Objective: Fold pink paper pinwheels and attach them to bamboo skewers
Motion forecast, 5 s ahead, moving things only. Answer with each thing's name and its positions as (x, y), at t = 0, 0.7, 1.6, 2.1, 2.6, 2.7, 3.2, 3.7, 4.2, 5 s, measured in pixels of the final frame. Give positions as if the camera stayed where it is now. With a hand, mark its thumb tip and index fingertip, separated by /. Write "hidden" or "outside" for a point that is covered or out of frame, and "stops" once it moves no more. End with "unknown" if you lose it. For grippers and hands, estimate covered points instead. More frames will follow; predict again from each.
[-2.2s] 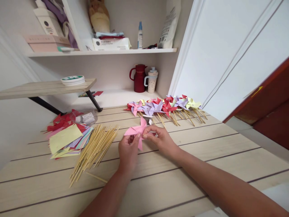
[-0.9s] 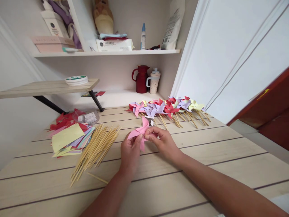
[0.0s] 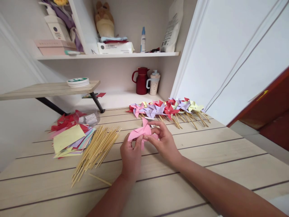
pink paper pinwheel: (143, 132) (144, 138) (144, 136) (145, 138) (150, 140) (150, 140) (152, 141) (151, 143) (151, 144) (150, 141)
left hand: (142, 135)/(141, 133) (140, 139)/(145, 137) (146, 136)/(143, 135) (145, 138)/(143, 138) (141, 144)/(147, 139) (140, 144)/(144, 137) (141, 144)/(148, 141) (144, 143)/(150, 142) (145, 142)/(150, 143) (141, 142)/(148, 140)
right hand: (145, 136)/(149, 125) (147, 133)/(146, 137) (147, 134)/(147, 136) (148, 135)/(146, 136) (151, 138)/(151, 137) (152, 138)/(152, 138) (152, 138)/(153, 138) (152, 139)/(152, 138) (150, 140)/(149, 139) (149, 140)/(148, 140)

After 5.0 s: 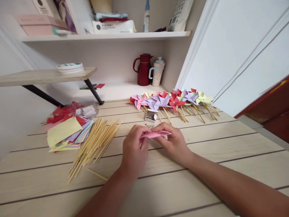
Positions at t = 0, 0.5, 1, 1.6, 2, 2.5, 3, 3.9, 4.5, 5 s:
pink paper pinwheel: (154, 135) (151, 133) (149, 133) (149, 134) (149, 134) (149, 134) stops
left hand: (143, 137)/(151, 135) (144, 134)/(148, 134) (145, 135)/(147, 136) (147, 135)/(148, 136) (148, 136)/(148, 136) (147, 136)/(148, 136) (146, 138)/(148, 138) stops
right hand: (153, 135)/(152, 134) (149, 135)/(150, 134) (149, 133)/(153, 136) (149, 132)/(152, 135) (149, 132)/(153, 136) (149, 132)/(152, 136) (147, 135)/(149, 137) (149, 137)/(150, 138) stops

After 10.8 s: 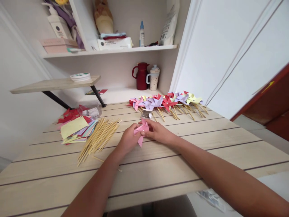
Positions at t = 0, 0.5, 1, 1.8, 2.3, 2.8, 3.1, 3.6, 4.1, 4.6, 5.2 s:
pink paper pinwheel: (142, 131) (140, 129) (140, 127) (128, 120) (130, 121) (132, 122) (136, 122) (137, 122) (141, 123) (141, 121) (140, 121)
small metal thumbtack: (143, 133) (140, 139) (134, 143) stops
left hand: (143, 132)/(143, 131) (142, 128)/(142, 128) (140, 127)/(140, 126) (126, 121)/(127, 120) (127, 121)/(127, 120) (131, 121)/(130, 120) (135, 121)/(134, 120) (137, 122)/(137, 121) (139, 121)/(141, 121) (141, 121)/(143, 124) (140, 122)/(140, 127)
right hand: (142, 133)/(139, 126) (142, 128)/(140, 129) (143, 125)/(141, 120) (127, 180)/(122, 168) (126, 161)/(128, 164) (142, 115)/(142, 118) (142, 111)/(140, 109) (139, 122)/(137, 120) (140, 120)/(141, 122) stops

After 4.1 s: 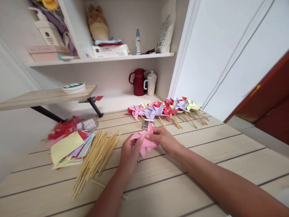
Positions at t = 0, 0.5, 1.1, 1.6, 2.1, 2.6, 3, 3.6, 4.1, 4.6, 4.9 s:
pink paper pinwheel: (145, 139) (146, 136) (145, 136) (136, 134) (139, 134) (139, 133) (141, 133) (144, 133) (145, 134) (145, 136) (143, 136)
left hand: (144, 137)/(144, 135) (146, 137)/(148, 139) (144, 137)/(144, 142) (136, 135)/(136, 139) (140, 138)/(141, 141) (140, 137)/(141, 142) (142, 137)/(143, 142) (144, 138)/(143, 144) (144, 138)/(144, 143) (144, 137)/(145, 145) (143, 138)/(144, 147)
right hand: (145, 136)/(145, 137) (146, 134)/(145, 134) (145, 135)/(144, 135) (149, 131)/(150, 126) (143, 139)/(144, 140) (143, 139)/(143, 140) (144, 138)/(146, 138) (143, 140)/(143, 137) (144, 140)/(144, 139) (143, 142)/(143, 138) (142, 143)/(144, 139)

